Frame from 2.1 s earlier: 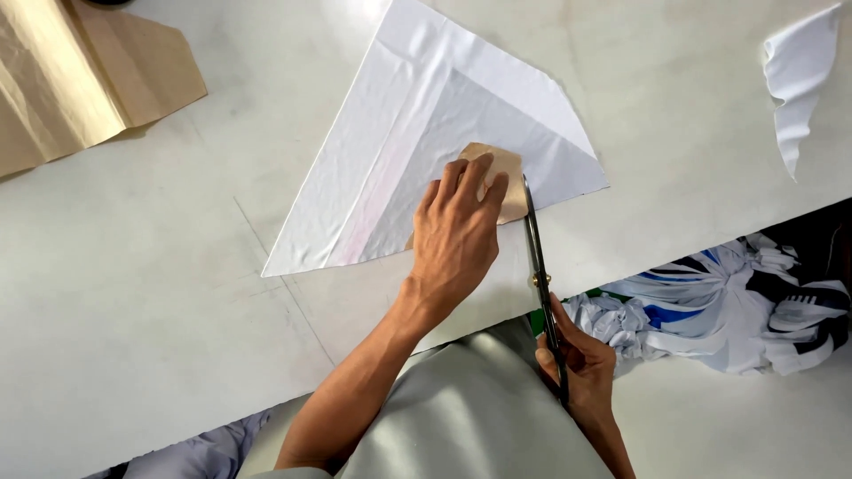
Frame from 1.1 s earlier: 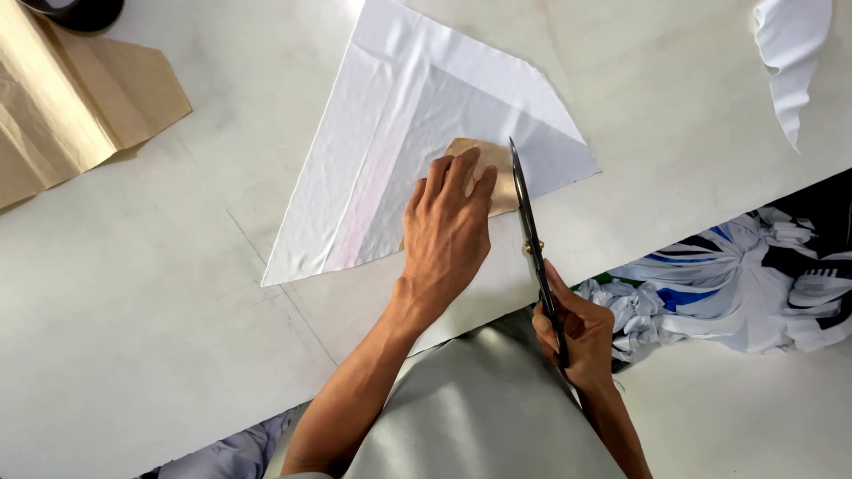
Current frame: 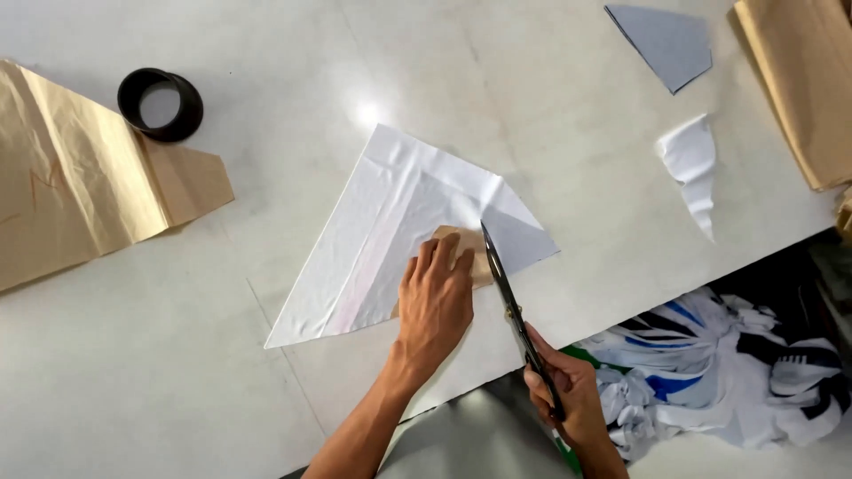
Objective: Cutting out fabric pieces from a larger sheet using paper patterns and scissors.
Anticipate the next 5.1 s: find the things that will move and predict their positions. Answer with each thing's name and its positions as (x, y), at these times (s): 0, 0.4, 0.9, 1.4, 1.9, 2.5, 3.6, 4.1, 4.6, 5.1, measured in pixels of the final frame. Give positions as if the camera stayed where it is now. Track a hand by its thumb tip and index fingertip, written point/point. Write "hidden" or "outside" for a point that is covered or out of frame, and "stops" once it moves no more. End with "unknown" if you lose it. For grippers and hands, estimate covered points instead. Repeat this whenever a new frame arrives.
left hand: (451, 275)/(465, 258) (451, 280)/(464, 264) (475, 269)/(472, 257) (477, 267)/(472, 253) (474, 266)/(470, 252) (473, 266)/(470, 254) (480, 267)/(471, 248) (480, 268)/(471, 248) (481, 274)/(465, 251) (471, 303)/(485, 291)
right hand: (526, 372)/(527, 324) (598, 353)/(574, 307) (627, 285)/(584, 253) (618, 280)/(579, 245) (614, 278)/(574, 241) (601, 272)/(562, 236) (587, 266)/(547, 233) (576, 263)/(537, 230) (632, 261)/(585, 226) (669, 265)/(613, 234)

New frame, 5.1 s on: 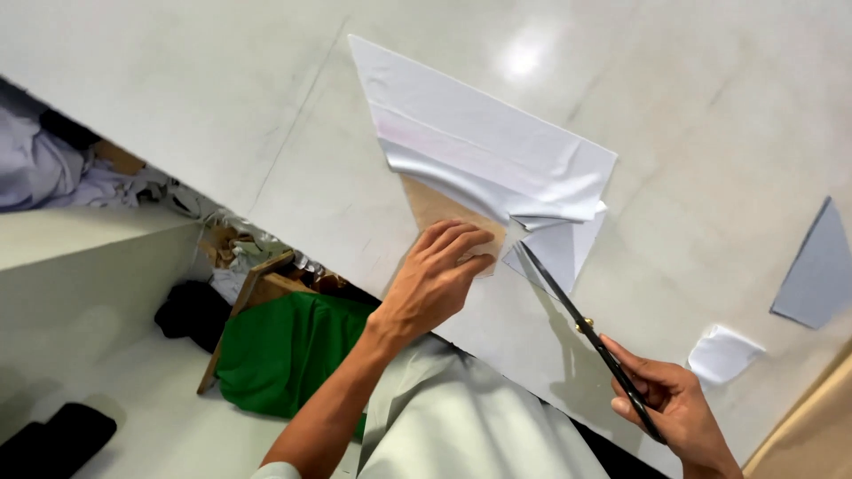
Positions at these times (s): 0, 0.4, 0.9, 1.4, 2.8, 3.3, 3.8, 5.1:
left hand: (470, 256)/(490, 262) (462, 244)/(451, 222) (463, 242)/(449, 221) (463, 241)/(446, 219) (455, 237)/(441, 217) (454, 236)/(440, 217) (457, 250)/(446, 217) (444, 231)/(433, 217)
right hand: (609, 402)/(603, 340) (622, 385)/(610, 326) (626, 356)/(601, 300) (622, 331)/(594, 279) (594, 314)/(569, 261) (577, 307)/(555, 253) (568, 291)/(540, 245) (557, 267)/(529, 218)

